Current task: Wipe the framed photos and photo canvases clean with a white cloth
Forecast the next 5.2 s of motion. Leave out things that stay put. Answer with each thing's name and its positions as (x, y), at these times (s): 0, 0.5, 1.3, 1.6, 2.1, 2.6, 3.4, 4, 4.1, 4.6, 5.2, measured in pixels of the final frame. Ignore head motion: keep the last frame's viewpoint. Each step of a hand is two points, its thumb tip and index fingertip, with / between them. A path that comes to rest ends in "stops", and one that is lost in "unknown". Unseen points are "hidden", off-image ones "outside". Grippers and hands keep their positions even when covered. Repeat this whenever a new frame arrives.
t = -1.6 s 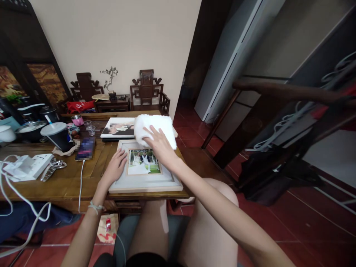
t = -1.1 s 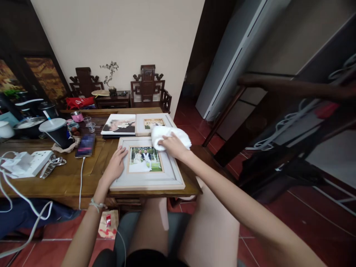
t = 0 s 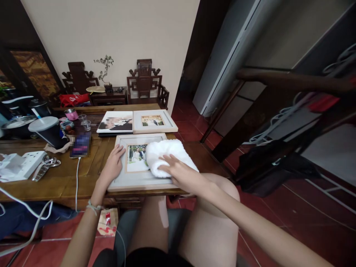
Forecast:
white fluffy cloth: (169, 157) (165, 146) (165, 157) (160, 138) (165, 174) (159, 141) (144, 134) (172, 147) (174, 158) (165, 139) (154, 172)
right hand: (176, 175)/(158, 171) (166, 159)/(152, 151) (170, 175)/(152, 167) (160, 150)/(147, 144) (176, 198)/(151, 192) (159, 153)/(146, 148) (144, 148)/(130, 143) (178, 160)/(160, 158) (184, 175)/(163, 174) (165, 148)/(152, 145) (152, 192)/(137, 188)

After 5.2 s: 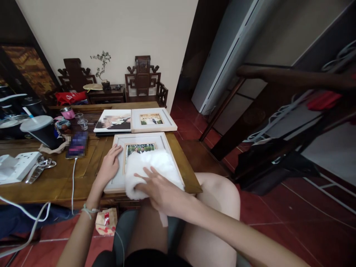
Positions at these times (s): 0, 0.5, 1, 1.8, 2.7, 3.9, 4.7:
white fluffy cloth: (152, 173) (179, 166) (133, 134) (184, 175) (168, 180) (156, 165) (160, 181)
right hand: (151, 194)/(135, 190) (183, 184)/(169, 186) (135, 143)/(126, 146) (191, 197)/(172, 199) (181, 204)/(157, 207) (163, 185)/(143, 182) (168, 199)/(153, 204)

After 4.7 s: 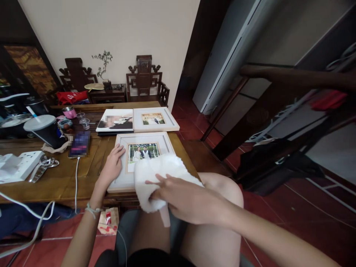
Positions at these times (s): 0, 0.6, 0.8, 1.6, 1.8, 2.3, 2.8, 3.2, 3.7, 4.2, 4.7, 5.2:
white fluffy cloth: (163, 180) (155, 147) (161, 174) (142, 161) (167, 168) (144, 171) (177, 170) (168, 170) (164, 136) (158, 134) (188, 174) (164, 132)
left hand: (119, 158)/(127, 150) (119, 158)/(126, 150) (119, 158)/(127, 150) (119, 149)/(121, 141) (122, 150)/(125, 146) (121, 152)/(125, 148) (123, 154)/(127, 150) (123, 155)/(127, 151) (124, 156)/(127, 150) (120, 157)/(127, 150) stops
right hand: (172, 199)/(157, 204) (155, 161)/(140, 159) (165, 194)/(146, 198) (141, 179)/(129, 179) (168, 188)/(155, 193) (141, 194)/(130, 189) (170, 191)/(159, 189) (162, 192)/(151, 190) (165, 149)/(152, 143) (154, 141)/(146, 142) (194, 197)/(174, 198) (163, 146)/(154, 140)

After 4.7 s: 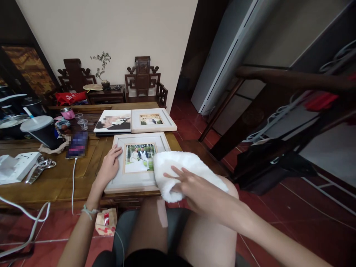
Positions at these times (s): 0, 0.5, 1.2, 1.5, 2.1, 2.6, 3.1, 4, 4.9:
white fluffy cloth: (184, 174) (162, 133) (155, 172) (145, 144) (136, 167) (144, 175) (154, 177) (137, 135) (170, 131)
left hand: (117, 158)/(124, 150) (116, 158)/(124, 151) (118, 157)/(124, 149) (120, 154)/(123, 147) (108, 149)/(115, 141) (119, 152)/(121, 145) (118, 159)/(125, 150) (116, 162)/(127, 152) (116, 159)/(126, 152)
right hand: (190, 197)/(171, 198) (161, 146)/(151, 141) (158, 193)/(142, 194) (146, 157)/(131, 154) (134, 183)/(122, 181) (138, 198)/(133, 196) (145, 205)/(139, 199) (133, 144)/(130, 146) (180, 148)/(164, 144)

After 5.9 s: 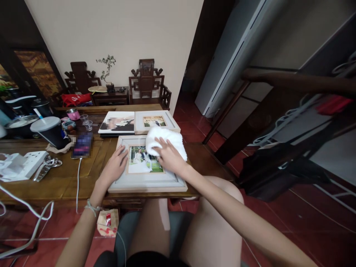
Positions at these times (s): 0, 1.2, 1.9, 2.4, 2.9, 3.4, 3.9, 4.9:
white fluffy cloth: (165, 143) (163, 152) (162, 141) (166, 171) (162, 145) (163, 157) (163, 168) (164, 180)
right hand: (161, 158)/(151, 150) (159, 165)/(149, 161) (158, 153)/(149, 148) (167, 190)/(151, 185) (157, 157)/(148, 153) (164, 175)/(149, 169) (167, 187)/(149, 189) (168, 204)/(149, 208)

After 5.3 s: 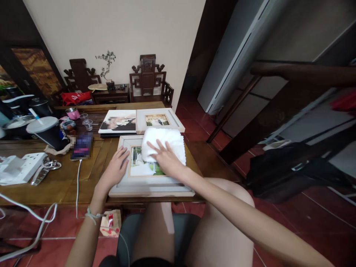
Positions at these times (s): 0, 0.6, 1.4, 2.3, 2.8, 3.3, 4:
white fluffy cloth: (163, 145) (157, 156) (148, 174) (203, 174) (142, 131) (177, 136) (180, 125)
left hand: (128, 160)/(131, 153) (128, 158)/(130, 151) (123, 153)/(126, 146) (130, 160)/(132, 152) (130, 159)/(133, 152) (129, 159)/(132, 152) (129, 159)/(129, 152)

